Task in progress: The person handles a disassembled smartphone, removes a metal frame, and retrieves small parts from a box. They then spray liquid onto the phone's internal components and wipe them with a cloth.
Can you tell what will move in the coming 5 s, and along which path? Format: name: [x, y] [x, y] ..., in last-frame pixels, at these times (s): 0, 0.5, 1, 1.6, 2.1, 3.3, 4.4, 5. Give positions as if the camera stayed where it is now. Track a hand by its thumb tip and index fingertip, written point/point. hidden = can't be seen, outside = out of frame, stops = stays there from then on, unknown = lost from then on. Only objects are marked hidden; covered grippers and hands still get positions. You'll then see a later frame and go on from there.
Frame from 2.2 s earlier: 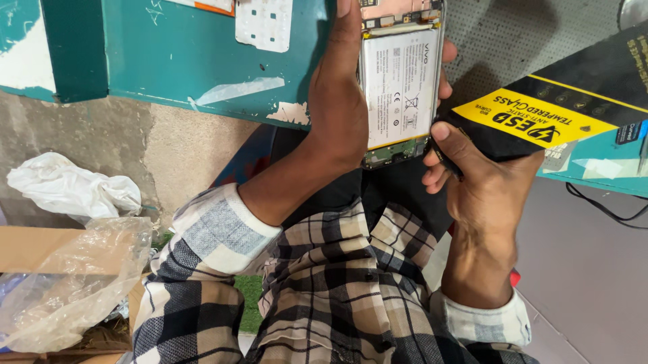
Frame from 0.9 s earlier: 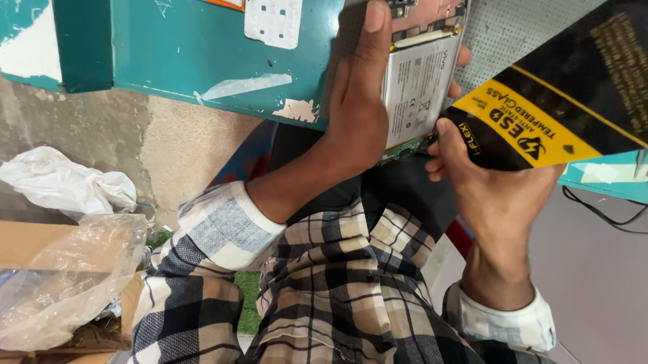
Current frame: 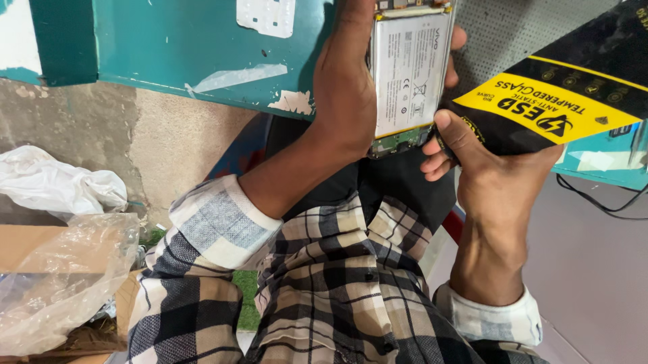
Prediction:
disassembled smartphone with white battery: [409, 65] [406, 62] [406, 61] [407, 58] [408, 50] [404, 46] [393, 33] [409, 43]
black and yellow tempered glass card: [557, 89] [553, 86] [543, 67] [535, 71] [563, 66] [535, 57] [515, 7] [534, 22]
left hand: [350, 3]/[434, 25] outside/[429, 20] outside/[428, 15] outside/[417, 9] outside/[424, 10] outside/[428, 6] outside outside
right hand: [446, 107]/[454, 108] [447, 107]/[457, 105] [455, 100]/[456, 79] [456, 94]/[451, 83] [487, 84]/[475, 85] [457, 86]/[459, 77] outside outside

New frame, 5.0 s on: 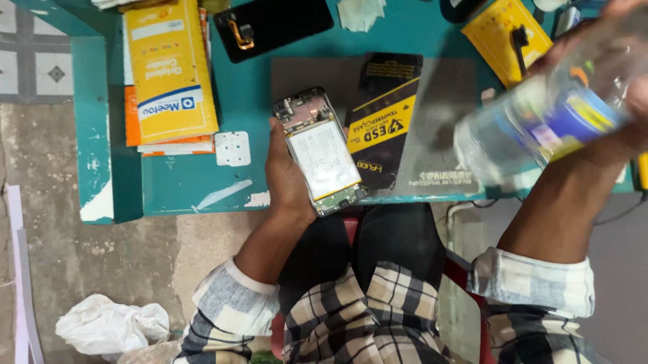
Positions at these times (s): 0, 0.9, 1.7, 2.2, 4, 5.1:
black and yellow tempered glass card: [385, 119] [381, 109] [386, 115] [384, 115] [396, 113] [402, 116]
clear spray bottle with blue and yellow label: [552, 113] [405, 236] [405, 234] [404, 231] [457, 72] [457, 72]
left hand: [271, 121]/[320, 110] [268, 126]/[322, 113] [278, 128]/[324, 116] [278, 125]/[333, 116] [273, 127]/[332, 115] [277, 139]/[316, 126]
right hand: [573, 60]/[622, 10] [375, 231]/[370, 152] [372, 231]/[372, 152] [373, 229]/[376, 150] unknown

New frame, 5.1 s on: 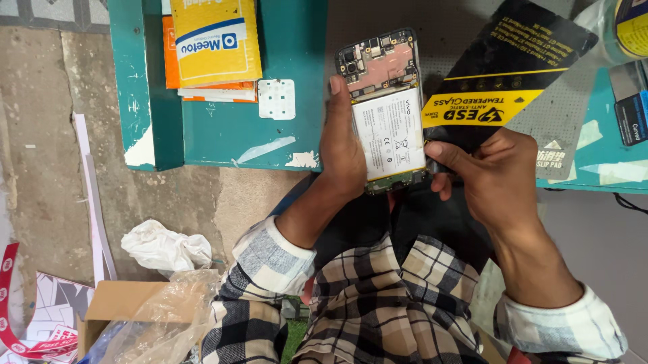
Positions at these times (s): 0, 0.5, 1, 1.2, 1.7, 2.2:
disassembled smartphone with white battery: [386, 113] [391, 116] [398, 117] [397, 118] [409, 127] [414, 131]
black and yellow tempered glass card: [498, 81] [494, 75] [485, 65] [477, 63] [486, 96] [495, 128]
left hand: [332, 89]/[380, 78] [340, 90]/[393, 76] [351, 96]/[401, 83] [352, 103]/[394, 90] [369, 114]/[404, 99] [370, 109]/[423, 107]
right hand: [432, 145]/[435, 144] [433, 133]/[437, 133] [438, 127]/[447, 136] [440, 129]/[469, 143] [457, 117]/[466, 92] [460, 124]/[462, 104]

